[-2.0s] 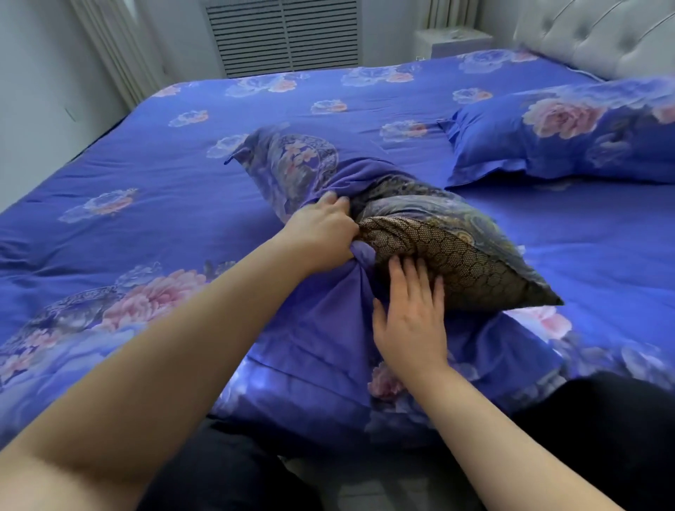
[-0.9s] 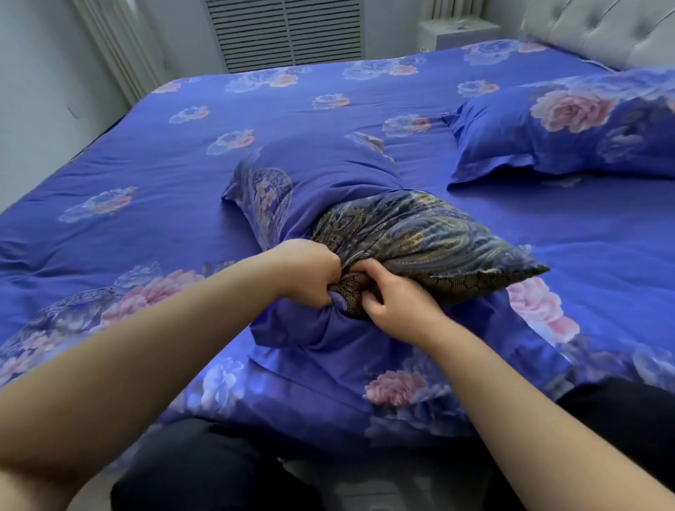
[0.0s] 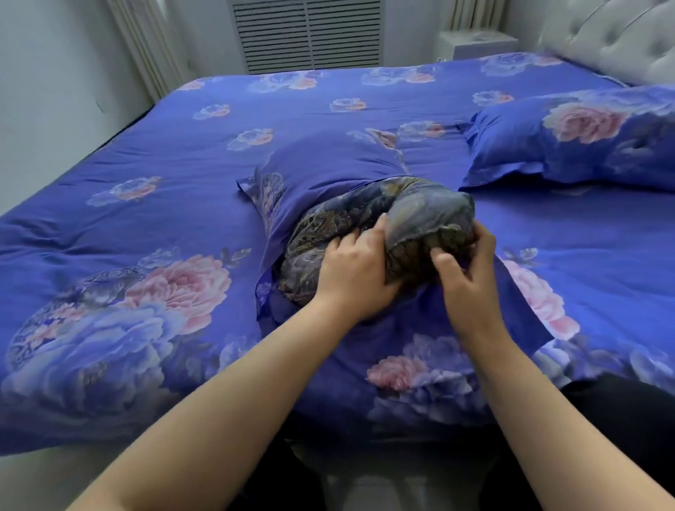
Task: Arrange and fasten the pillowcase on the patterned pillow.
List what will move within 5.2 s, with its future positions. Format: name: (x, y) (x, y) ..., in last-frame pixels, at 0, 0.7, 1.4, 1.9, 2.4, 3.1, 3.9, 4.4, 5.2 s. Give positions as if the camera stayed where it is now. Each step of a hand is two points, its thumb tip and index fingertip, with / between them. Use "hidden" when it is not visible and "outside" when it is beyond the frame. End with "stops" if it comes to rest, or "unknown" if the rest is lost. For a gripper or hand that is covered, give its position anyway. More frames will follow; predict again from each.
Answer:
purple floral pillowcase: (332, 184) (337, 189) (371, 278) (376, 274) (364, 265) (367, 251) (368, 266) (344, 271) (352, 280)
dark paisley patterned pillow: (380, 232) (375, 228) (375, 224) (363, 222) (362, 220) (379, 211) hidden hidden hidden
left hand: (410, 274)/(378, 216) (376, 209)/(359, 191) (381, 248)/(370, 238) (378, 245)/(365, 217) (335, 252)/(335, 250) (334, 217)/(335, 210) (308, 258)/(289, 269) (306, 232)/(306, 227) (407, 349)/(397, 347)
right hand: (437, 249)/(457, 218) (429, 299)/(425, 276) (436, 251)/(415, 235) (416, 236)/(388, 218) (407, 252)/(394, 257) (419, 232)/(402, 222) (421, 265)/(422, 262) (420, 274)/(438, 259) (446, 378)/(460, 388)

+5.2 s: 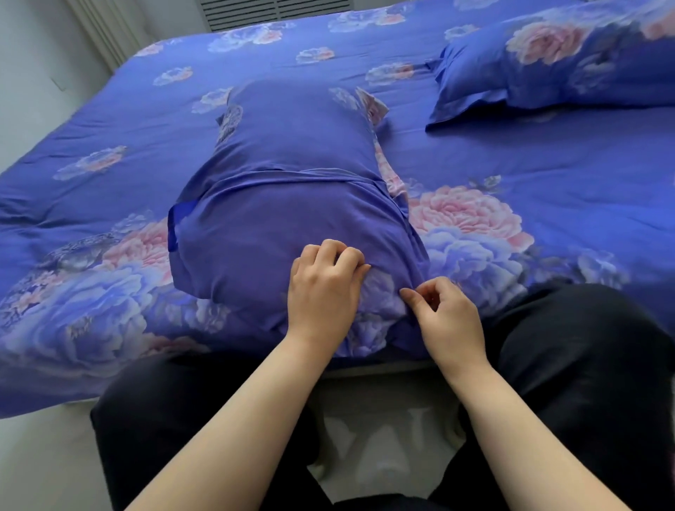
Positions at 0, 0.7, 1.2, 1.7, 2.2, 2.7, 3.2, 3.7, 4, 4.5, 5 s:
purple floral pillowcase: (306, 205) (294, 205) (290, 195) (287, 204) (296, 204) (299, 212) (309, 196) (343, 196) (340, 194) (342, 184) (337, 190)
left hand: (362, 264)/(353, 264) (356, 259)/(352, 269) (325, 227)/(327, 233) (337, 221)/(324, 230) (331, 225)/(319, 224) (272, 196)/(270, 198) (226, 232)/(219, 260) (301, 283)/(282, 262) (290, 271)/(285, 274) (269, 209)/(268, 210) (290, 217)/(286, 221)
right hand: (402, 289)/(415, 297) (365, 248)/(376, 266) (380, 283)/(374, 253) (376, 293)/(371, 286) (377, 275)/(391, 265) (364, 226)/(379, 217) (398, 180)/(405, 179) (316, 285)/(322, 256) (326, 248)/(335, 251) (299, 197)/(314, 192) (298, 202)/(319, 199)

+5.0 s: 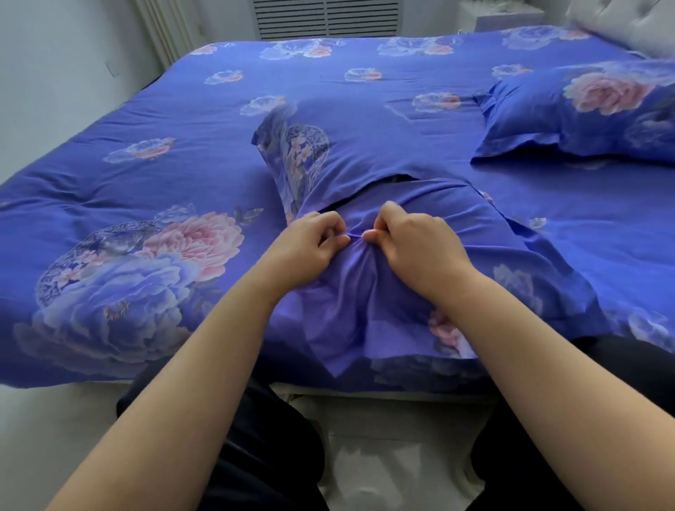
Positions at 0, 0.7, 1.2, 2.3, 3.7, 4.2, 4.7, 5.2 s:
purple floral pillowcase: (401, 216) (394, 217) (395, 218) (382, 223) stops
left hand: (348, 235)/(343, 238) (355, 259)/(346, 263) (341, 307)/(333, 257) (343, 307)/(350, 297) (299, 246)/(286, 243) (308, 309)/(304, 308) (306, 280)/(309, 286) (351, 316)/(332, 300)
right hand: (362, 223)/(381, 221) (358, 212)/(367, 210) (344, 221)/(347, 222) (359, 164)/(362, 155) (332, 312)/(337, 277) (318, 276)/(331, 272) (330, 292)/(340, 295) (338, 252)/(348, 254)

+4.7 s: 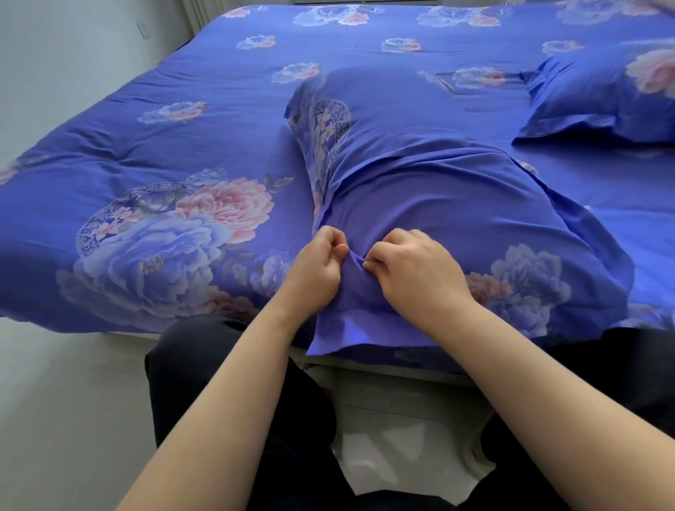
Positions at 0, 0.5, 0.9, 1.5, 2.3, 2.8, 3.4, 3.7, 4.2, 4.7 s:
purple floral pillowcase: (427, 200) (429, 196) (431, 195) (421, 196) (411, 211) (403, 210) (397, 212) (400, 216) (418, 207) (426, 209)
left hand: (341, 246)/(345, 252) (385, 286)/(367, 269) (367, 284)/(357, 261) (361, 255)/(368, 260) (325, 266)/(318, 282) (315, 273)/(302, 286) (266, 258)/(248, 278) (335, 208)/(317, 194) (427, 186)/(409, 148) (483, 160)/(447, 154)
right hand: (366, 259)/(374, 264) (377, 220)/(385, 224) (386, 197)/(395, 198) (405, 117)/(413, 116) (341, 151)/(364, 136) (348, 145)/(368, 134) (377, 140)/(410, 149) (422, 183)/(432, 171) (473, 159)/(477, 150) (553, 218)/(538, 241)

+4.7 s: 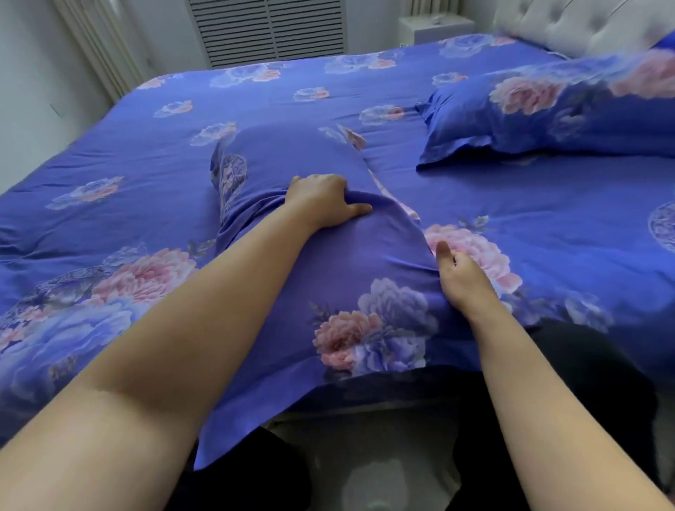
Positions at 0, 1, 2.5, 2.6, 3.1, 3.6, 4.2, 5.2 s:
purple floral pillowcase: (332, 253) (330, 249) (325, 261) (325, 261) (317, 266) (316, 258) stops
left hand: (368, 202)/(337, 201) (334, 196)/(325, 203) (279, 210)/(278, 208) (289, 223)/(282, 213) (267, 241)/(258, 239) (241, 212)/(241, 214) (286, 215)/(276, 216) (301, 194)/(296, 202)
right hand: (440, 241)/(439, 261) (407, 222)/(421, 234) (339, 198)/(336, 195) (336, 196)/(335, 191) (323, 224)/(335, 224) (341, 202)/(350, 199) (325, 207)/(329, 203) (318, 187)/(325, 183)

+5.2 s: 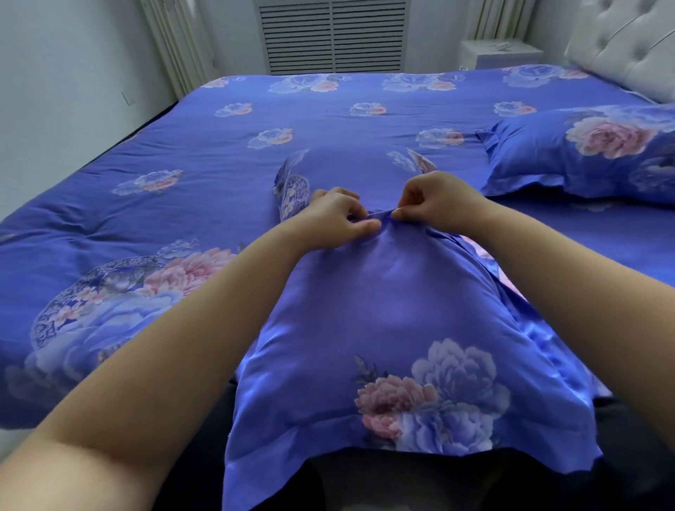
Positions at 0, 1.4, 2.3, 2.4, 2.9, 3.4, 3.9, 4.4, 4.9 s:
left hand: (374, 220)/(364, 227) (314, 244)/(312, 248) (372, 237)/(352, 232) (353, 241)/(323, 234) (290, 257)/(294, 254) (275, 254)/(273, 257) (339, 200)/(338, 215) (338, 217)/(341, 217) (294, 255)/(298, 249)
right hand: (391, 215)/(400, 213) (439, 219)/(440, 224) (388, 215)/(406, 217) (405, 225)/(423, 226) (466, 234)/(459, 235) (477, 239)/(473, 244) (397, 211)/(400, 196) (393, 203)/(370, 197) (416, 226)/(411, 226)

